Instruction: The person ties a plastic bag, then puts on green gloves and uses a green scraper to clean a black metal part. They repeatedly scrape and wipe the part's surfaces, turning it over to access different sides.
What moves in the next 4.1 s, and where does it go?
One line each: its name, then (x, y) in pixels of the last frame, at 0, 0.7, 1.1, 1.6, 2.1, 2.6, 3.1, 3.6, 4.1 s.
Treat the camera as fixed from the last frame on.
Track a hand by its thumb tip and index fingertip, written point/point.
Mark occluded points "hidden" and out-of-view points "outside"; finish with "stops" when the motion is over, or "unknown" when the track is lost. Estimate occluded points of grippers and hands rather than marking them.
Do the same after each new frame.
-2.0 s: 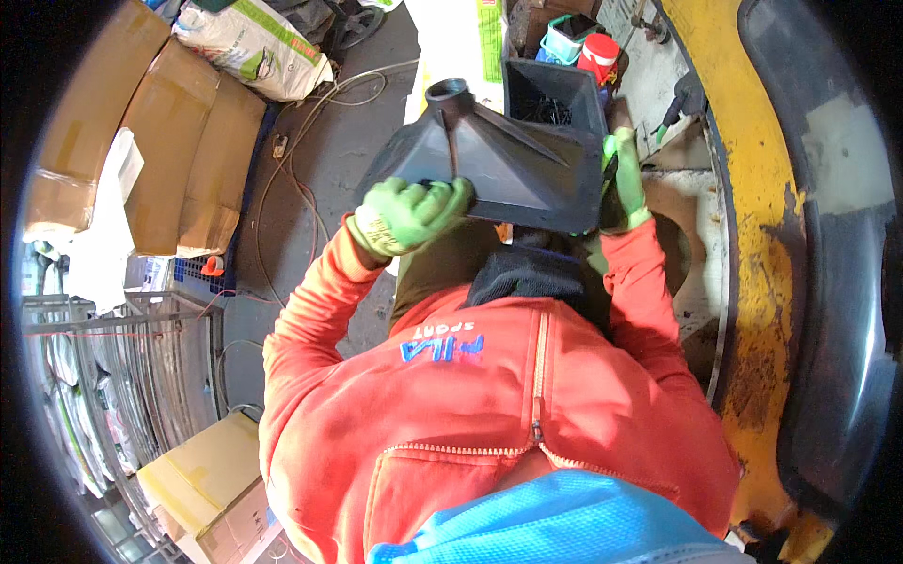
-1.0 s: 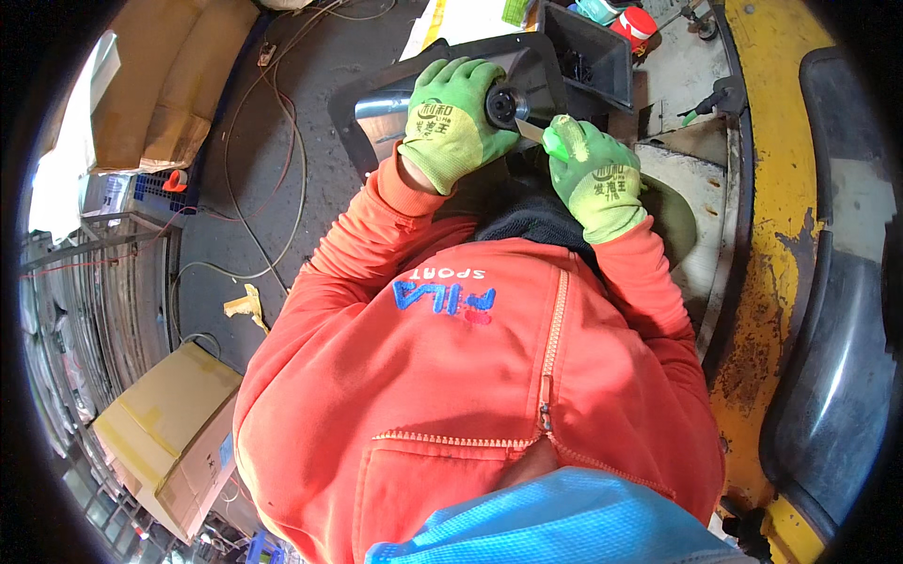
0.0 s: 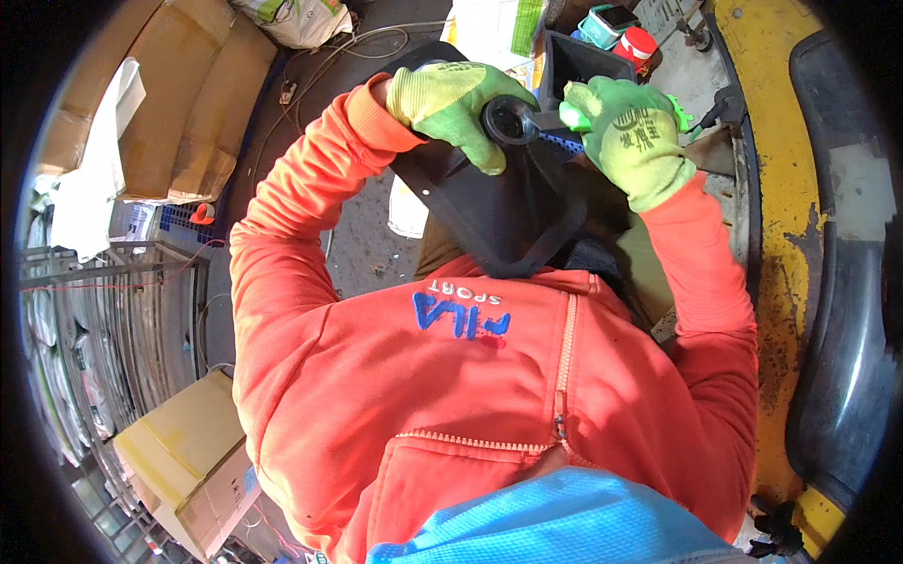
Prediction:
black horn-shaped molded part: (494, 176) (509, 220) (493, 210) (474, 201) (515, 201) (542, 175) (503, 239) (514, 256) (556, 208)
green-handled scraper knife: (600, 117) (545, 132) (570, 186) (620, 264) (589, 176) (634, 114) (638, 259) (603, 212) (676, 214)
left hand: (492, 164)/(521, 126) (510, 234)/(561, 209) (473, 189)/(512, 143) (431, 79)/(440, 86) (508, 61)/(511, 72) (536, 54)/(541, 29) (522, 170)/(520, 178) (541, 206)/(539, 220) (462, 111)/(457, 109)
right hand: (590, 124)/(573, 97) (548, 106)/(539, 96) (553, 202)/(546, 190) (604, 259)/(603, 248) (576, 165)/(575, 153) (626, 103)/(608, 93) (620, 242)/(621, 217) (586, 204)/(586, 187) (658, 206)/(650, 204)

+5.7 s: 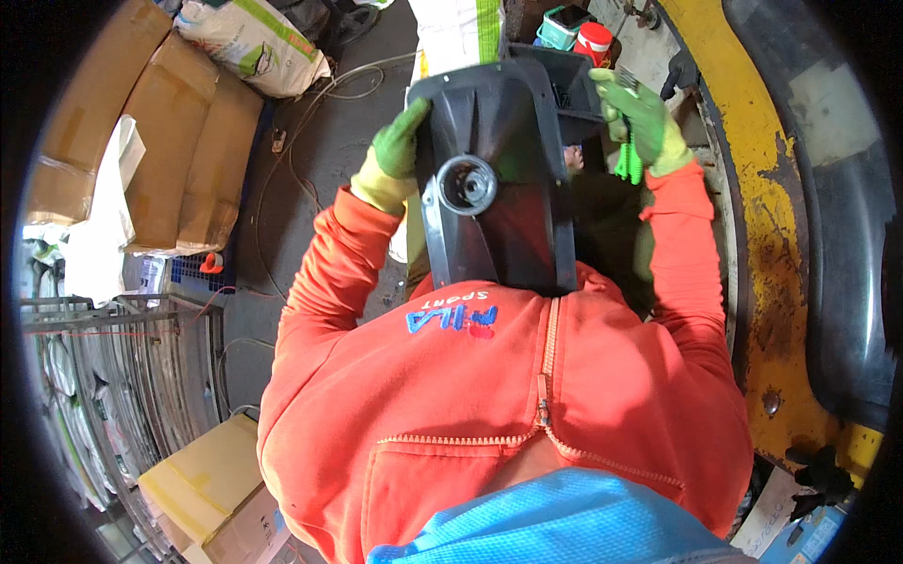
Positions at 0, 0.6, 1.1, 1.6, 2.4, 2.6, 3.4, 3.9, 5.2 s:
black horn-shaped molded part: (491, 180) (468, 229) (495, 255) (349, 134) (475, 116) stops
green-handled scraper knife: (625, 141) (616, 241) (582, 151) (624, 189) (624, 203) (615, 199) (574, 138) (480, 135) (487, 129)
yellow sliding machine door with window: (804, 183) (804, 183) (804, 183) (804, 183) (804, 183) (804, 183) (804, 183) (859, 141) outside
left hand: (429, 110)/(446, 92) (471, 142)/(483, 153) (538, 194)/(543, 202) (330, 178)/(318, 183) (491, 179)/(492, 181) (462, 173)/(466, 176) (589, 175)/(593, 169) (492, 129)/(502, 133) (487, 105)/(494, 122)
right hand: (600, 81)/(589, 77) (596, 230)/(587, 209) (554, 155)/(553, 135) (633, 137)/(630, 147) (633, 161)/(622, 162) (623, 156)/(614, 160) unknown

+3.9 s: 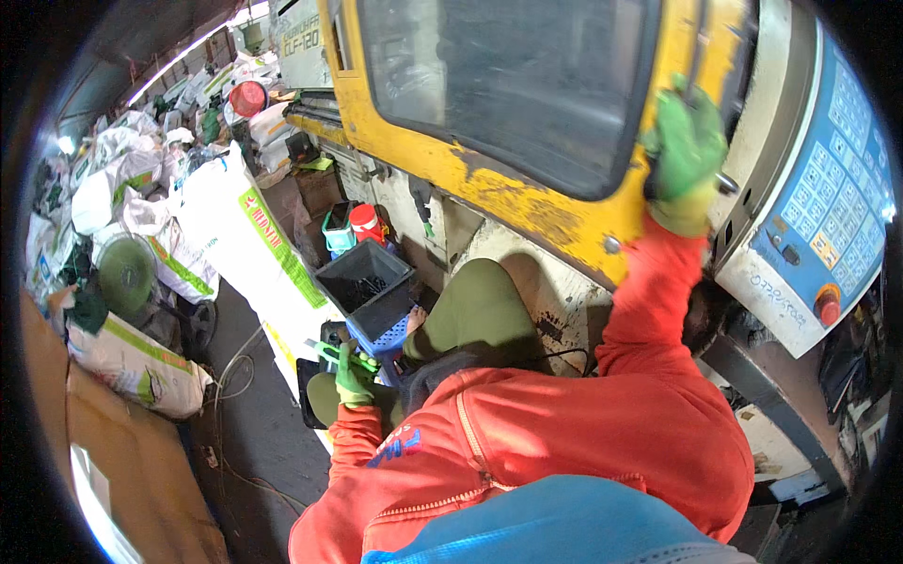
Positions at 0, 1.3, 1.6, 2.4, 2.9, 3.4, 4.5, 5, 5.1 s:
black horn-shaped molded part: hidden (617, 22) (613, 21) (642, 32) (373, 148) (301, 357) (336, 346) (318, 347) (316, 348)
green-handled scraper knife: (341, 357) (340, 348) (368, 325) (387, 271) (307, 211) hidden hidden hidden hidden
yellow sliding machine door with window: (515, 92) (381, 79) (381, 79) (381, 79) (381, 79) (381, 79) (517, 123) (554, 118) (554, 115)
left hand: (345, 346)/(354, 343) (328, 333)/(340, 340) (355, 307)/(365, 317) (403, 265)/(414, 275) (312, 209)/(327, 185) (295, 388)/(304, 375) (596, 231)/(574, 192) (601, 241)/(635, 225) (553, 255)/(586, 236)
right hand: (658, 100)/(670, 85) (593, 25)/(606, 22) (599, 29)/(611, 28) (631, 21)/(642, 25) (413, 217)/(409, 188) (369, 103)/(382, 81) (671, 190)/(658, 149) (755, 263)/(756, 219) (754, 260)/(755, 218)

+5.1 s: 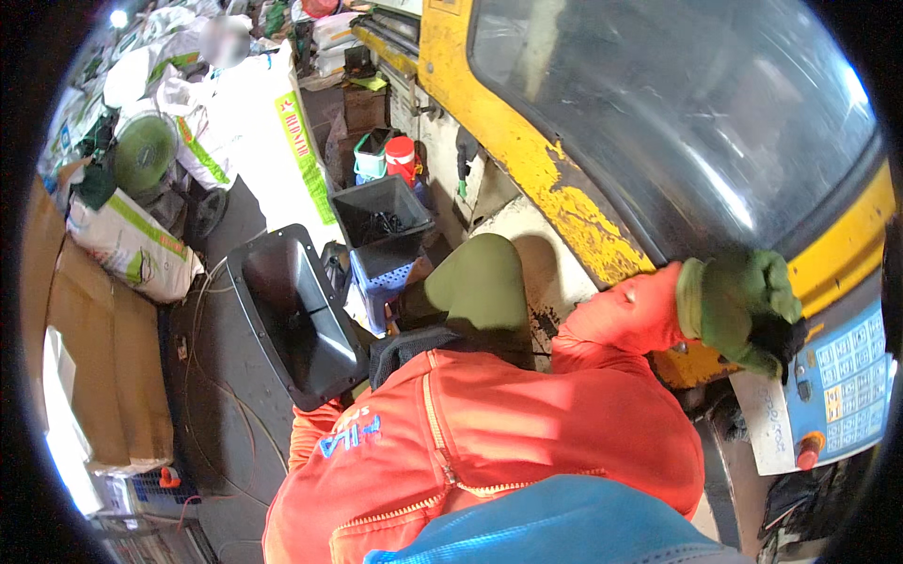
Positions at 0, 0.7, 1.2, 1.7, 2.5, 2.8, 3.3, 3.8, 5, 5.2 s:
black horn-shaped molded part: (296, 317) (411, 329) (420, 366) (348, 296) (341, 334) (277, 334) (280, 335) (294, 328) (347, 362) (350, 346)
green-handled scraper knife: hidden (371, 259) (436, 216) (458, 191) (386, 266) (347, 276) (364, 273) (358, 246) (300, 240) (370, 271)
yellow sliding machine door with window: (649, 134) (558, 184) stops
left hand: (594, 303)/(634, 289) (394, 283)/(400, 269) (403, 331)/(425, 323) (344, 271)/(327, 239) (326, 341)/(304, 326) (306, 309)/(280, 295) (314, 302)/(289, 285) (321, 308)/(300, 283) (343, 377)/(354, 327) (330, 362)/(332, 310)
right hand: (775, 386)/(797, 347) (401, 244)/(382, 235) (456, 168)/(440, 172) (438, 210)/(431, 197) (368, 273)/(369, 269) (344, 281)/(333, 266) (348, 281)/(341, 271) (339, 253)/(336, 249) (283, 259)/(281, 240) (363, 283)/(359, 289)

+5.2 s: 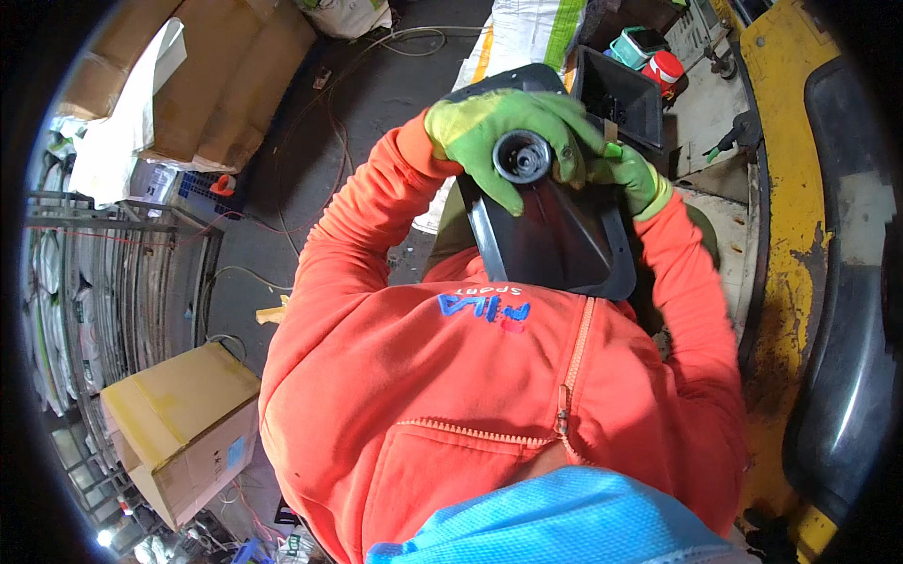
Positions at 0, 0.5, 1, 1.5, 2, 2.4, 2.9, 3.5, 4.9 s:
black horn-shaped molded part: (543, 197) (548, 151) (501, 263) (509, 270) (550, 219) (551, 241) (538, 247) (561, 238) (583, 182)
green-handled scraper knife: (610, 147) (675, 185) (627, 255) (628, 194) (669, 129) (657, 249) (634, 275) (678, 219) (677, 81)
left hand: (525, 200)/(575, 155) (543, 170)/(568, 105) (530, 281)/(570, 226) (536, 288)/(582, 243) (505, 258)/(564, 219) (561, 174)/(556, 186) (549, 187)/(540, 208) (532, 152)/(532, 130) (621, 75)/(623, 74)
right hand: (595, 151)/(583, 151) (642, 176)/(642, 162) (605, 244)/(611, 231) (589, 195)/(587, 187) (632, 143)/(627, 123) (638, 249)/(631, 231) (619, 251)/(631, 236) (659, 224)/(646, 218) (655, 73)/(645, 68)

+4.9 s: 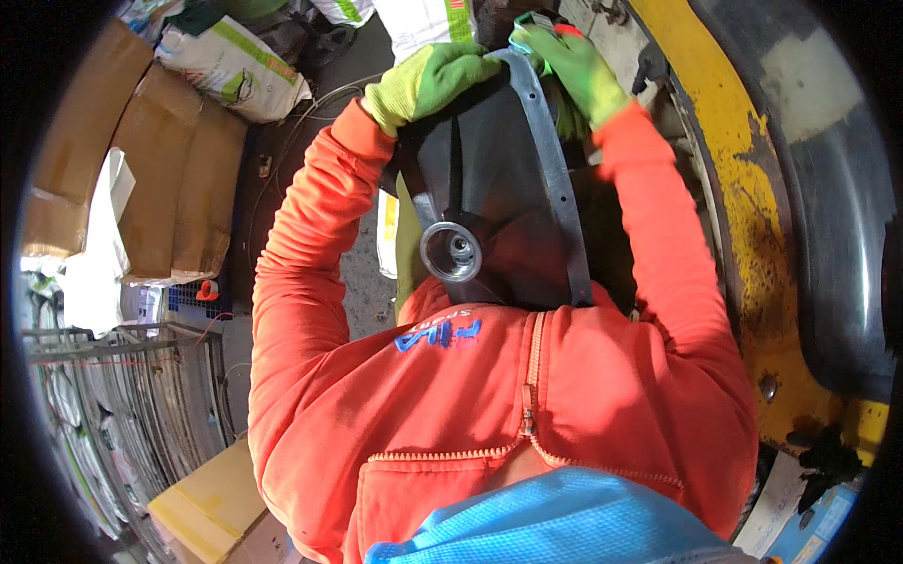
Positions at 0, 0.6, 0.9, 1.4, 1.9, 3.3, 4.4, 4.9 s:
black horn-shaped molded part: (494, 183) (453, 246) (460, 262) (470, 264) (462, 186) (432, 183) (442, 92) (374, 207)
green-handled scraper knife: (543, 49) (625, 201) (576, 286) (576, 137) (619, 201) (619, 132) (631, 94) (631, 94)
left hand: (484, 71)/(491, 68) (435, 168)/(452, 168) (439, 207)/(459, 202) (488, 204)/(490, 203) (324, 121)/(330, 102) (380, 86)/(387, 87) (376, 124)/(391, 126) (371, 238)/(378, 246)
right hand: (518, 53)/(511, 52) (599, 198)/(591, 172) (569, 280)/(563, 260) (540, 144)/(530, 133) (593, 188)/(580, 181) (606, 88)/(609, 90) (555, 107)/(559, 100) (543, 136)/(546, 119)

